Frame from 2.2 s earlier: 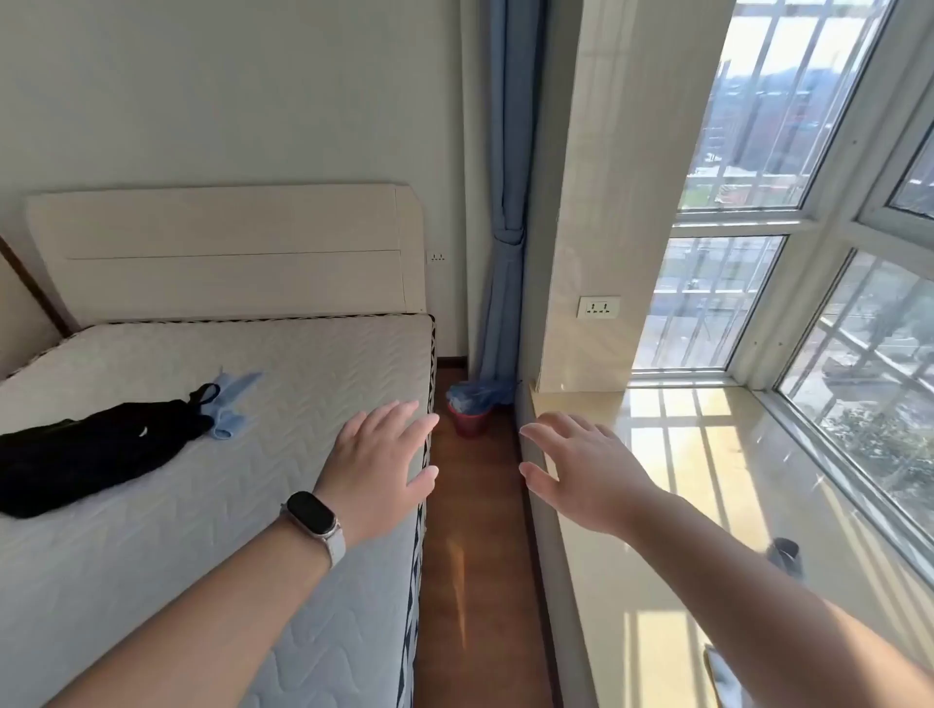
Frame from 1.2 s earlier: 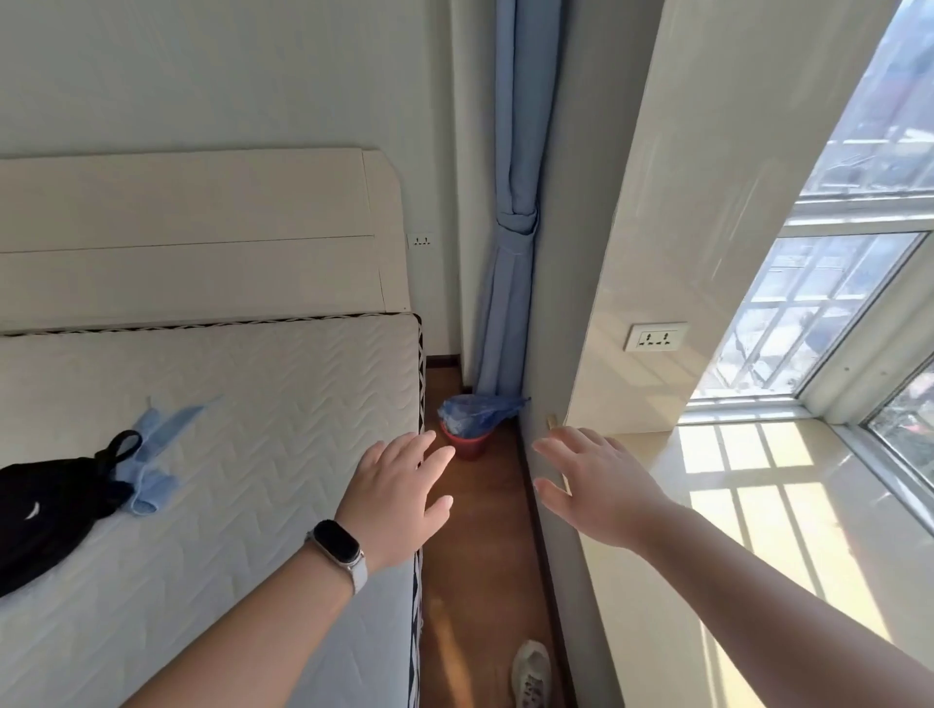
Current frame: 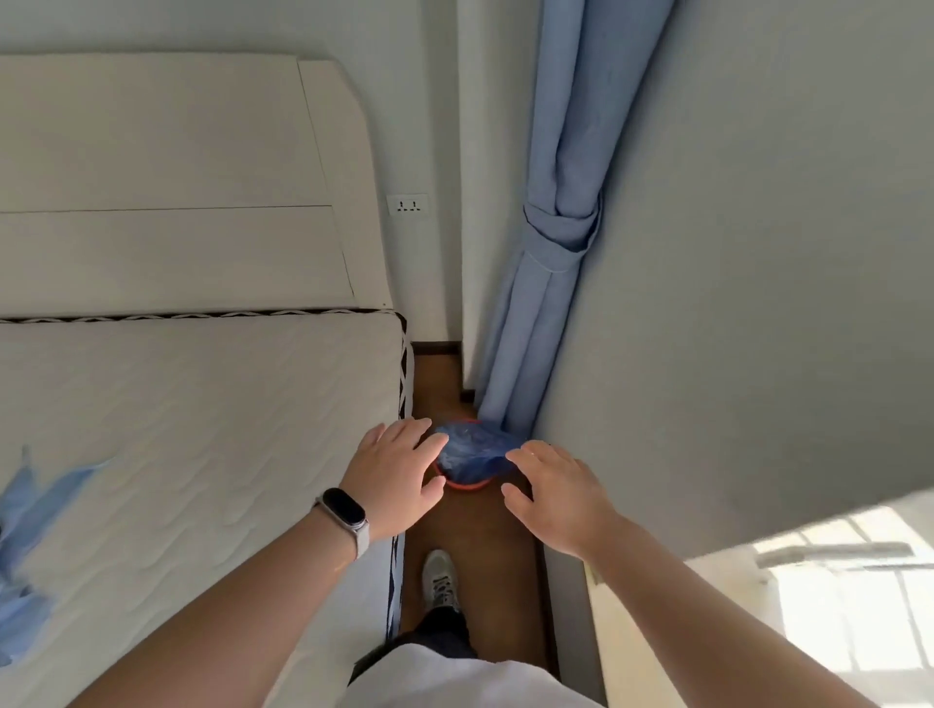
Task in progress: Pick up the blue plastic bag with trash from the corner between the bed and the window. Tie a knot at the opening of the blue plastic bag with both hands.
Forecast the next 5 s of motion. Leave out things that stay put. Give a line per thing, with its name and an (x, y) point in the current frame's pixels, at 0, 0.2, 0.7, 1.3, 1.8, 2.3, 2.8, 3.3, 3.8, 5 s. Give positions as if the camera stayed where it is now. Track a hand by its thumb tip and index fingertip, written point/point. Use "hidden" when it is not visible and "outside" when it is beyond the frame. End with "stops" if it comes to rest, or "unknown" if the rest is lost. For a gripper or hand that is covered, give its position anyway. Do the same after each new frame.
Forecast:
blue plastic trash bag: (471, 451) (471, 451) (471, 451) (471, 451) (467, 442) (476, 429) (477, 370) (449, 324) (460, 289) (477, 296)
left hand: (442, 474)/(443, 431) (427, 424)/(430, 392) (454, 410)/(460, 392) (496, 446)/(502, 430) (505, 443)/(503, 440) (483, 409)/(473, 413) (470, 331)/(455, 332) (483, 214)/(470, 226) (479, 163)/(460, 178) (474, 148)/(480, 185)
right hand: (506, 486)/(509, 460) (488, 426)/(494, 409) (500, 402)/(510, 396) (524, 454)/(537, 465) (528, 457)/(526, 460) (505, 410)/(504, 421) (493, 331)/(497, 342) (488, 191)/(488, 200) (496, 139)/(487, 143) (478, 207)/(459, 200)

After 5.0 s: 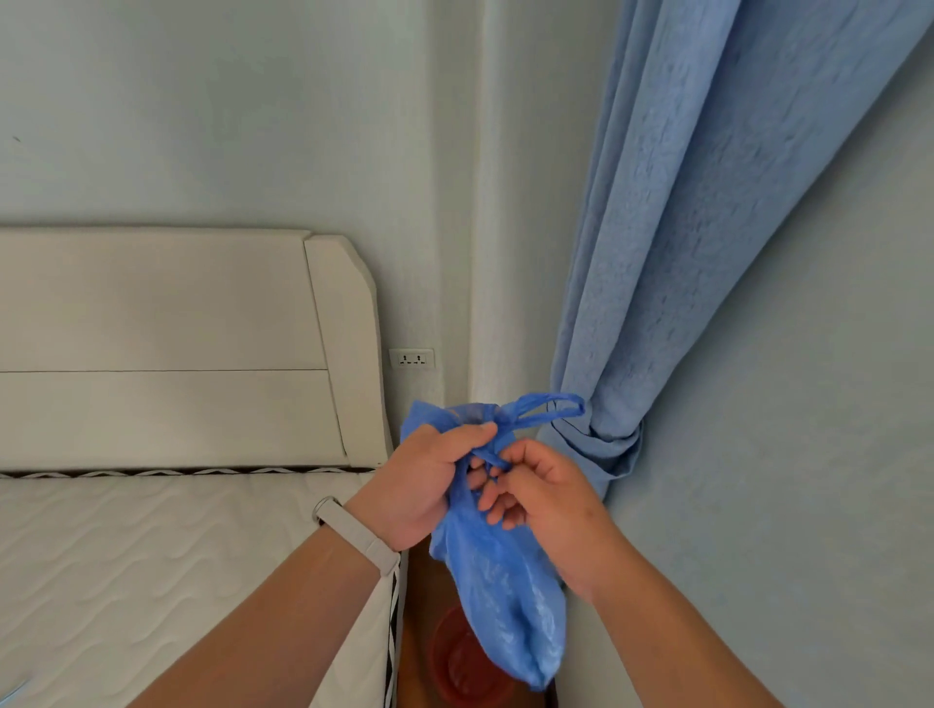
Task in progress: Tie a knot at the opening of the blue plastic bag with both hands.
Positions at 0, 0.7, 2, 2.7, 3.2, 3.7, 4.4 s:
blue plastic trash bag: (499, 569) (501, 558) (537, 563) (441, 552) (374, 591) (337, 594) (330, 596)
left hand: (504, 428)/(510, 465) (536, 438)/(532, 472) (434, 412)/(420, 405) (327, 425)/(341, 412) (414, 459)/(426, 431) (326, 432)/(310, 433) (344, 433)/(349, 404)
right hand: (505, 484)/(482, 482) (532, 466)/(524, 464) (579, 421)/(569, 438) (538, 434)/(539, 465) (403, 457)/(418, 484) (375, 484)/(391, 495) (371, 548)/(380, 496)

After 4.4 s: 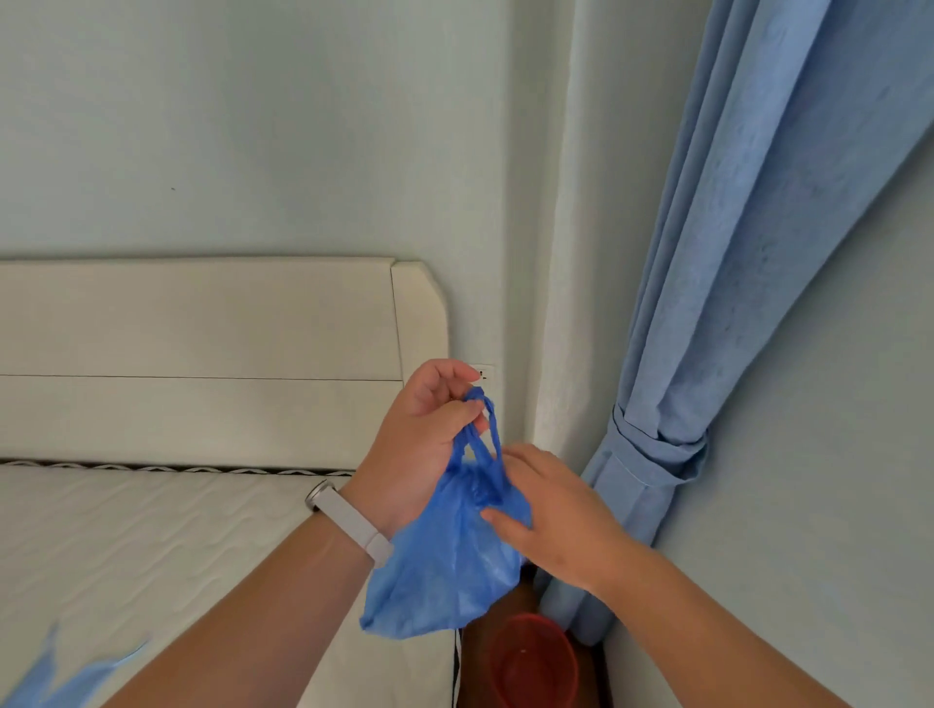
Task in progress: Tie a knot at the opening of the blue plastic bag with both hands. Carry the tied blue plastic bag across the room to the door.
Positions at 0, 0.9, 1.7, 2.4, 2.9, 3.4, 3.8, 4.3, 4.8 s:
right hand: (486, 508)/(487, 471) outside unknown

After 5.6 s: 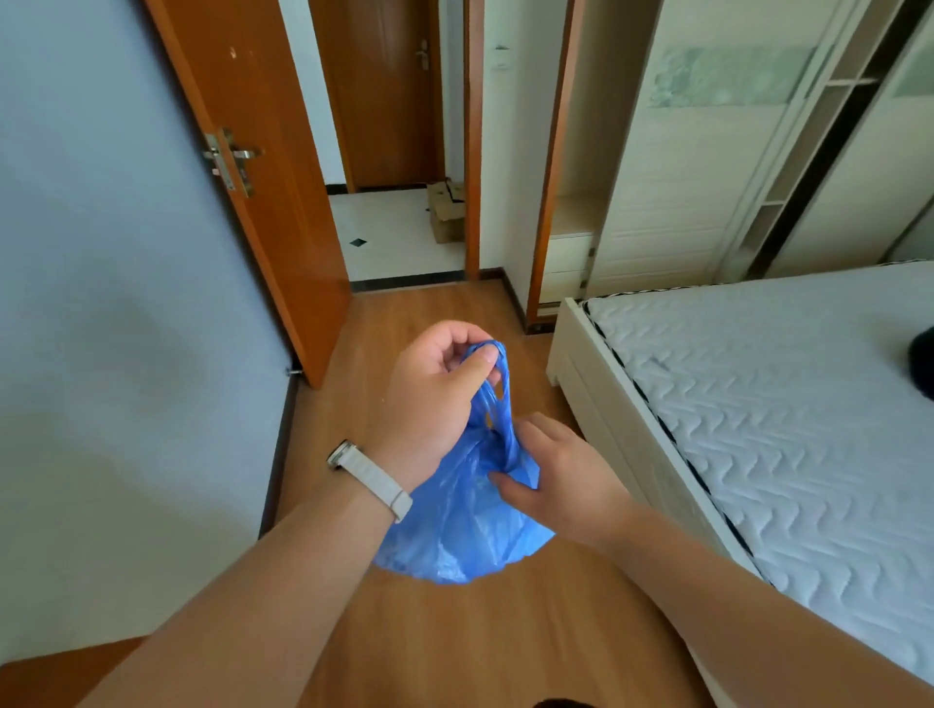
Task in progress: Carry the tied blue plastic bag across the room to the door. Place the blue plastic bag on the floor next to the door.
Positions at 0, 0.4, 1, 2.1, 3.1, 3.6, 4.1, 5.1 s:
blue plastic trash bag: (464, 514) (441, 397) (420, 254) (376, 163) (402, 128) (423, 120) (454, 129) (493, 206)
left hand: (489, 351)/(496, 348) (465, 274)/(471, 273) (437, 176)/(441, 174) (387, 119)/(386, 112) (412, 98)/(413, 93) (437, 95)/(436, 91) (469, 107)/(469, 106) (492, 206)/(492, 202)
right hand: (495, 474)/(517, 457) (463, 382)/(467, 359) (432, 257)/(427, 238) (395, 170)/(396, 164) (413, 136)/(414, 129) (434, 132)/(438, 127) (462, 141)/(468, 142) (487, 199)/(494, 206)

